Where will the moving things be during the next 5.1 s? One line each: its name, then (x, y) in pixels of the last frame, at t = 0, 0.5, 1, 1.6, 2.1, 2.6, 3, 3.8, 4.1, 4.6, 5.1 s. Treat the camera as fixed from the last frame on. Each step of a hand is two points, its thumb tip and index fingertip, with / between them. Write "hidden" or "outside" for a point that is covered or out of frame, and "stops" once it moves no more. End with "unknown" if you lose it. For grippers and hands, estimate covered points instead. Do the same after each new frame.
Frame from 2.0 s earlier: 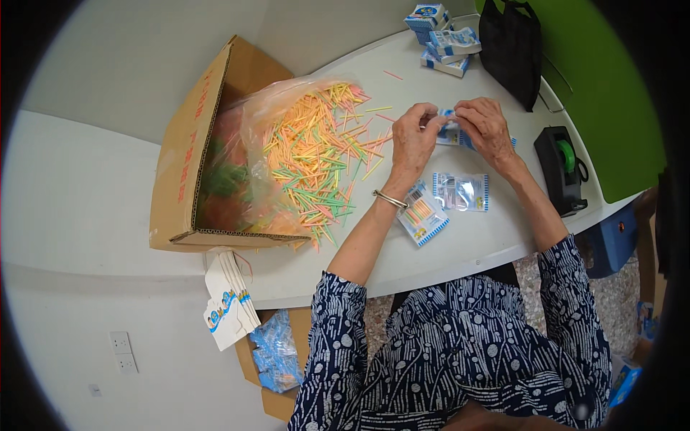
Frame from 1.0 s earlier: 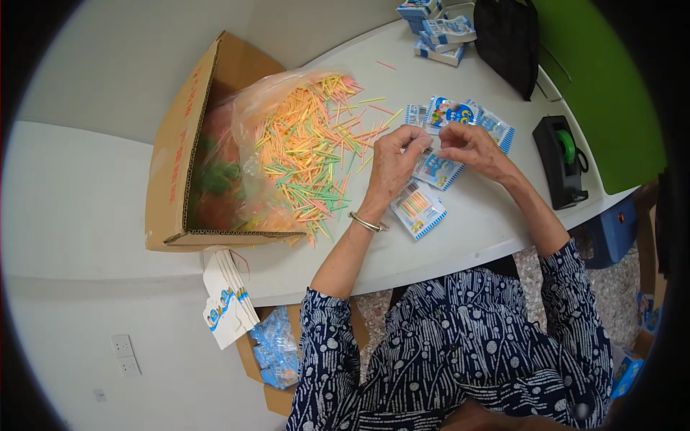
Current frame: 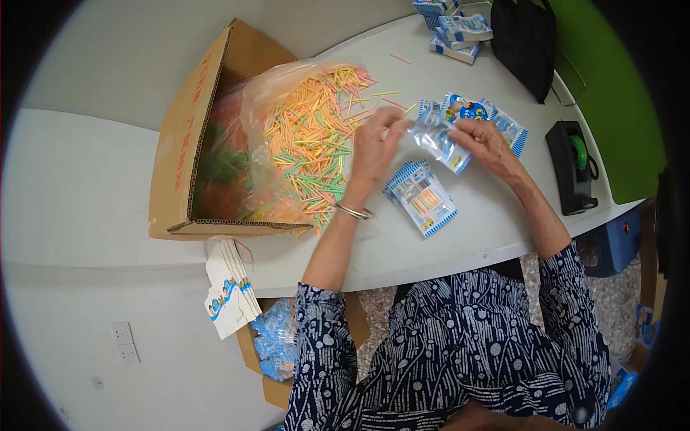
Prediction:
blue and clear candy packet: (440, 143) (450, 130) (449, 132) (447, 135) (439, 139) (404, 137) (406, 143) (412, 147) (413, 148) (410, 144) (414, 133)
bunch of colored candy sticks: hidden hidden hidden (358, 114) (341, 105) (333, 96) (325, 100) (365, 119) (383, 131) (404, 139) (418, 138)
left hand: (408, 127)/(399, 118) (373, 156)/(367, 123) (353, 144)/(357, 115) (358, 124)/(359, 120) (348, 116)/(346, 112) (337, 93)/(353, 96) (333, 92)/(349, 89) (380, 121)/(399, 116) (386, 128)/(392, 117) (401, 144)/(380, 109) (397, 122)/(394, 104)
right hand: (452, 135)/(462, 146) (463, 123)/(475, 139) (463, 125)/(472, 140) (460, 129)/(471, 143) (452, 133)/(465, 147) (415, 132)/(427, 146) (414, 139)/(419, 151) (417, 143)/(414, 151) (418, 144)/(414, 150) (421, 139)/(414, 142) (422, 142)/(414, 139)

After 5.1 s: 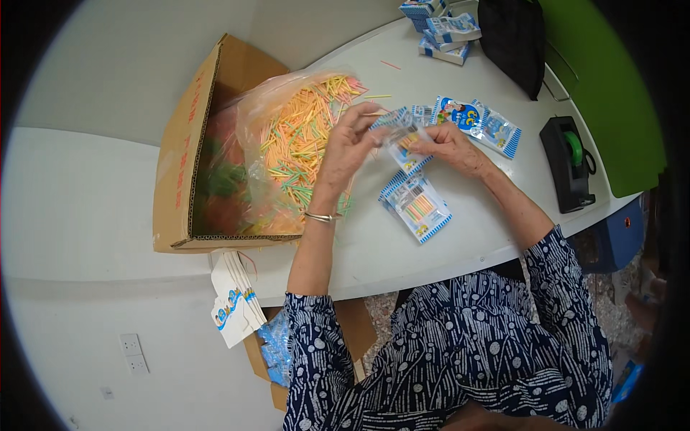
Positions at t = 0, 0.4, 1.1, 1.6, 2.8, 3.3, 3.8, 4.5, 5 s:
blue and clear candy packet: (403, 141) (421, 114) (423, 120) (415, 134) (406, 148) (415, 156) (410, 140) (411, 150) (417, 205)
bunch of colored candy sticks: (408, 145) (427, 123) (429, 127) (419, 138) (411, 154) (416, 161) (415, 149) (415, 158) (414, 208)
small bunch of colored candy sticks: hidden hidden (379, 119) (352, 92) (382, 124) hidden hidden hidden hidden
left hand: (385, 131)/(381, 113) (367, 156)/(369, 152) (378, 142)/(382, 133) (352, 90)/(356, 95) (374, 112)/(384, 107) (405, 124)/(402, 105) (404, 130)/(397, 107) (408, 142)/(397, 108) (405, 200)/(394, 171)
right hand: (412, 149)/(404, 147) (427, 120)/(422, 124) (429, 125)/(425, 130) (422, 138)/(421, 147) (415, 146)/(408, 152) (417, 148)/(406, 154) (419, 144)/(408, 149) (414, 163)/(415, 166) (462, 115)/(466, 105)

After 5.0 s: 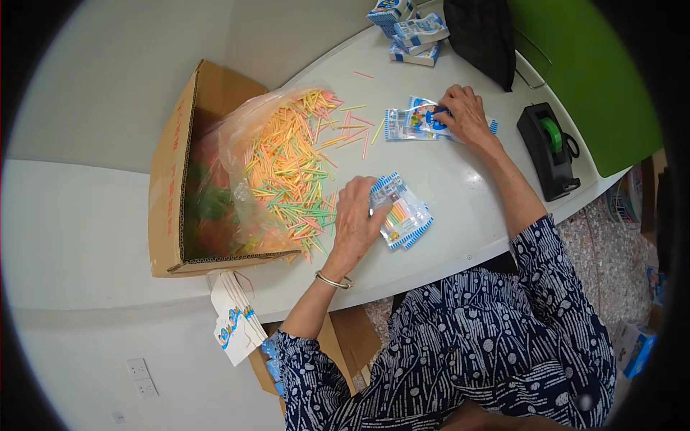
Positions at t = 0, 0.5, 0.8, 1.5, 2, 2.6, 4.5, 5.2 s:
blue and clear candy packet: (432, 116) (428, 110) (428, 101) (424, 125) (388, 152) (391, 161) (327, 126) (330, 129)
left hand: (388, 206)/(375, 180) (388, 169)/(372, 146) (388, 159)/(372, 131) (399, 146)/(380, 111) (384, 148)/(374, 146) (376, 146)/(373, 150) (307, 132)/(311, 129) (318, 132)/(319, 133)
right hand: (439, 116)/(442, 105) (436, 120)/(437, 108) (431, 112)/(431, 106) (414, 138)/(412, 141) (402, 148)/(407, 153) (400, 149)/(407, 153) (334, 126)/(326, 128) (339, 125)/(332, 125)

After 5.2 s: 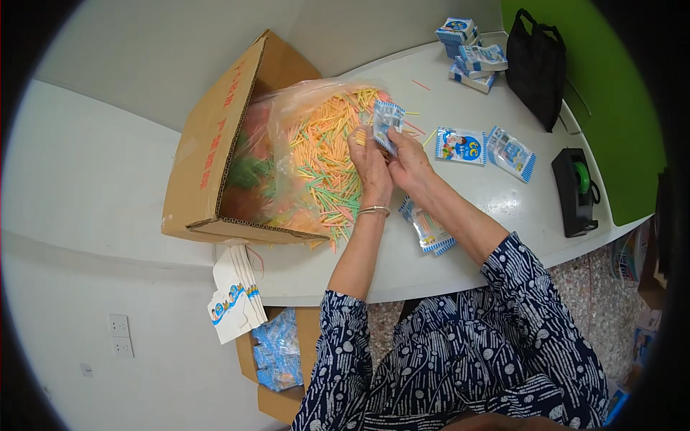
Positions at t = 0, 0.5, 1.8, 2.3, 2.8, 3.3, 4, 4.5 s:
blue and clear candy packet: (387, 126) (405, 150) (403, 151) (400, 152) (402, 159) (415, 172) (436, 217) (431, 219)
blue and clear candy packet: (460, 145) (460, 145) (460, 145) (460, 145) (460, 145) (460, 146) (459, 146) (442, 160)
bunch of colored candy sticks: (369, 143) (344, 132) (397, 149) (401, 157) (404, 167) (417, 177) (433, 218) (435, 218)
left hand: (370, 127)/(370, 128) (330, 116)/(343, 115) (374, 126)/(383, 119) (393, 140)/(384, 116) (401, 149)/(397, 130) (415, 162)/(410, 145) (427, 200)/(419, 178) (424, 152)/(419, 137)
right hand: (391, 126)/(383, 125) (411, 147)/(407, 150) (407, 148)/(400, 149) (401, 157)/(395, 157) (402, 168)/(402, 170) (430, 150)/(426, 152) (458, 156)/(462, 144) (449, 153)/(448, 151)

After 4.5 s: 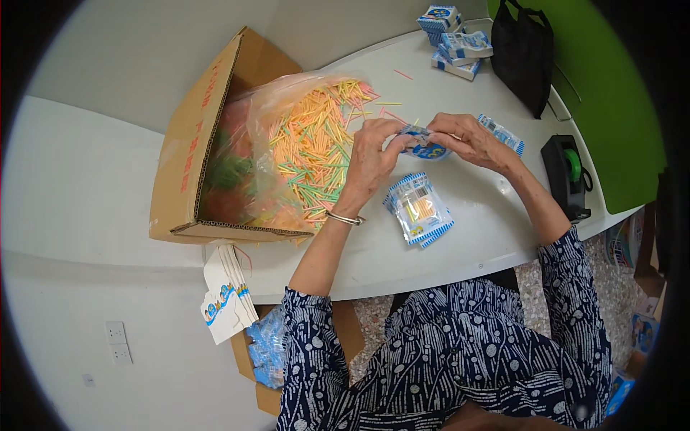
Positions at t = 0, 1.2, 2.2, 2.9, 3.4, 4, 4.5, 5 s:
blue and clear candy packet: (422, 138) (424, 146) (420, 136) (397, 109) (366, 115) (375, 139) (395, 155) (399, 160)
blue and clear candy packet: (426, 149) (410, 161) (410, 161) (410, 161) (410, 161) (410, 161) hidden hidden
bunch of colored candy sticks: hidden hidden (303, 133) (307, 114) (339, 134) (310, 127) (351, 130) (358, 138)
left hand: (408, 141)/(402, 126) (406, 137)/(400, 139) (323, 134)/(312, 132) (314, 111)/(322, 114) (348, 121)/(348, 122) (292, 114)/(308, 112) (340, 108)/(362, 112) (355, 119)/(367, 123)
right hand: (434, 141)/(433, 140) (428, 139)/(431, 142) (432, 131)/(445, 146) (405, 114)/(401, 124) (371, 117)/(360, 116) (386, 135)/(382, 141) (405, 153)/(398, 160) (411, 158)/(403, 165)

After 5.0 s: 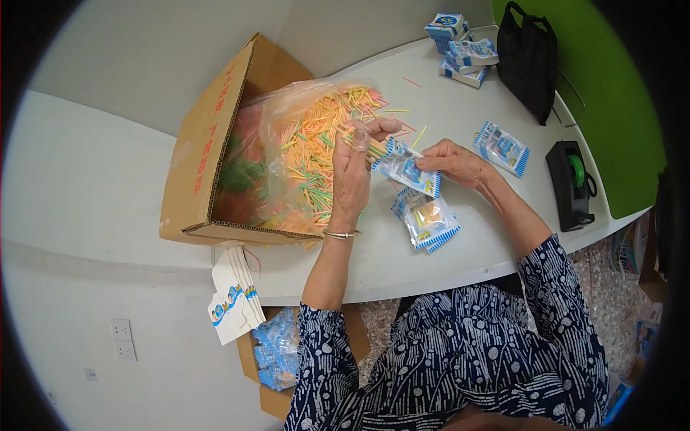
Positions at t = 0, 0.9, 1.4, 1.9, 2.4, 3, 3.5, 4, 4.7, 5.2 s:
blue and clear candy packet: (406, 167) (408, 162) (413, 167) (421, 176) (428, 220) stops
blue and clear candy packet: hidden hidden hidden hidden (417, 168) (419, 156) (413, 156) (424, 169) (455, 120) (445, 130)
bunch of colored candy sticks: (367, 145) (410, 166) (416, 174) (425, 183) (426, 222) stops
left hand: (364, 127)/(376, 131) (399, 152)/(393, 132) (411, 156)/(400, 133) (423, 168)/(413, 147) (420, 211)/(413, 188) (398, 164)/(384, 137) (399, 157)/(402, 151) (406, 160)/(407, 160) (429, 136)/(413, 119) (371, 182)/(369, 172)
right hand: (418, 165)/(410, 171) (422, 159)/(411, 165) (418, 176)/(414, 178) (422, 189)/(421, 191) (429, 164)/(435, 151) (432, 157)/(426, 164) (426, 152)/(422, 154) (430, 166)/(434, 168) (468, 118)/(468, 130) (457, 128)/(458, 140)

